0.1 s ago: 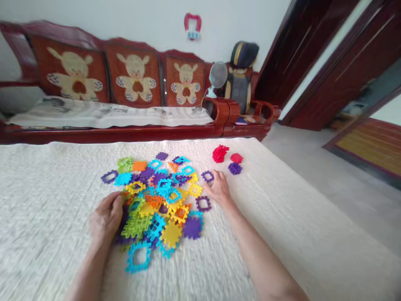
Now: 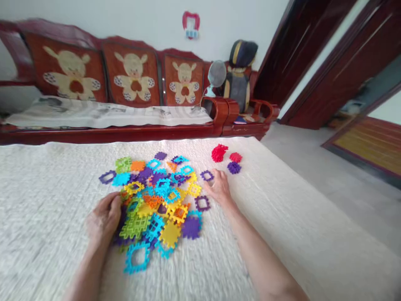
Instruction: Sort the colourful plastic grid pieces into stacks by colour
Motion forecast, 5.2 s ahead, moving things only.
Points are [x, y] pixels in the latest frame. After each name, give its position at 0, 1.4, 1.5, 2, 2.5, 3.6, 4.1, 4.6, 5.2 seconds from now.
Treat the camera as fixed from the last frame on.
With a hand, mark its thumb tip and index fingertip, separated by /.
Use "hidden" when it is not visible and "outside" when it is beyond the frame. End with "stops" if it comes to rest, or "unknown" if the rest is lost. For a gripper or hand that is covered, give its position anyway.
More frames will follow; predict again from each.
purple square frame piece: [207, 176] [236, 165] stops
purple square frame piece: [108, 176] [108, 176] [108, 176] [108, 176] [108, 176] [108, 176] [108, 176] [133, 169] [209, 182]
right hand: [205, 182]/[210, 171] [236, 169]/[243, 162] [235, 169]/[242, 162] [235, 169]/[240, 163] [235, 169]/[240, 163] [175, 176]/[169, 174] [113, 176]/[106, 172] [131, 174]/[126, 163] [212, 191]/[209, 176]

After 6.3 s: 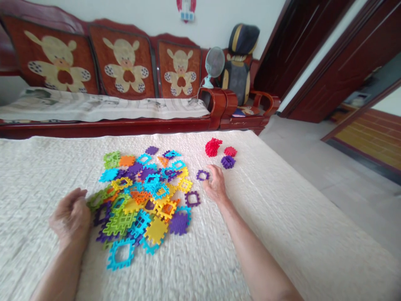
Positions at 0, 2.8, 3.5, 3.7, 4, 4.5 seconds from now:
purple square frame piece: [202, 175] [229, 159] [224, 161] stops
purple square frame piece: hidden hidden hidden hidden [128, 173] [115, 179]
left hand: [84, 200]/[83, 190] [85, 199]/[88, 193] [86, 198]/[94, 190] stops
right hand: [205, 179]/[206, 166] [228, 163]/[233, 154] [204, 173]/[201, 169] [172, 175]/[165, 172] [133, 175]/[128, 173] [130, 183]/[114, 179]

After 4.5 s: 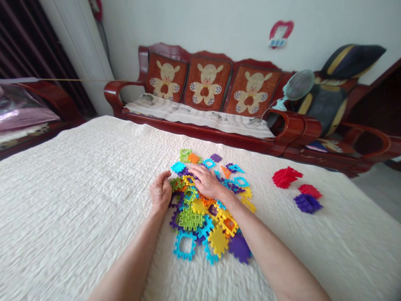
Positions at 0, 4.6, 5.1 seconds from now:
purple square frame piece: [187, 173] [308, 201] [307, 201]
right hand: [197, 181]/[186, 173] [311, 205]/[319, 198] [310, 204]/[319, 198]

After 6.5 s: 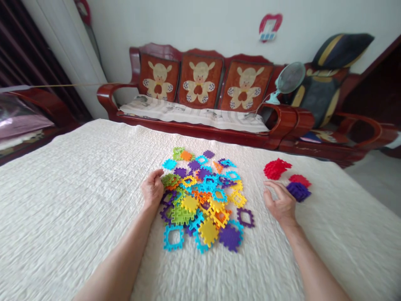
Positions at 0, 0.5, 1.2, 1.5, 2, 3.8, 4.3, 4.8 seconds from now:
purple square frame piece: [225, 163] [225, 163] [224, 162] [228, 167] [249, 190] [299, 188] stops
right hand: [268, 189]/[265, 183] [262, 191]/[258, 188] [226, 168]/[222, 166] [234, 167]/[227, 165] [254, 190]/[253, 180] [299, 190]/[309, 186] [299, 191]/[308, 186] [302, 189]/[312, 183]

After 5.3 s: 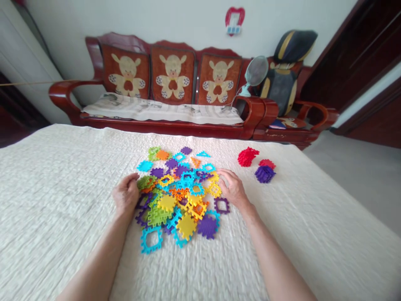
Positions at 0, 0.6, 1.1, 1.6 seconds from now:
purple square frame piece: [203, 176] [203, 176] [199, 173] [195, 171]
right hand: [222, 179]/[216, 174] [212, 184]/[205, 178] [206, 178]/[200, 174] [195, 173]/[194, 169]

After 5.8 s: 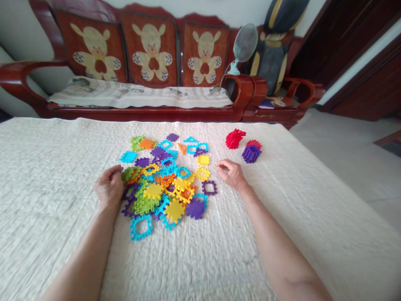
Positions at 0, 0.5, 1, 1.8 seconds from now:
solid yellow square piece: [175, 211] [175, 211] [174, 214] [189, 197]
right hand: [217, 168]/[215, 169] [211, 177]/[212, 179] [170, 226]/[160, 215] [182, 189]/[179, 189]

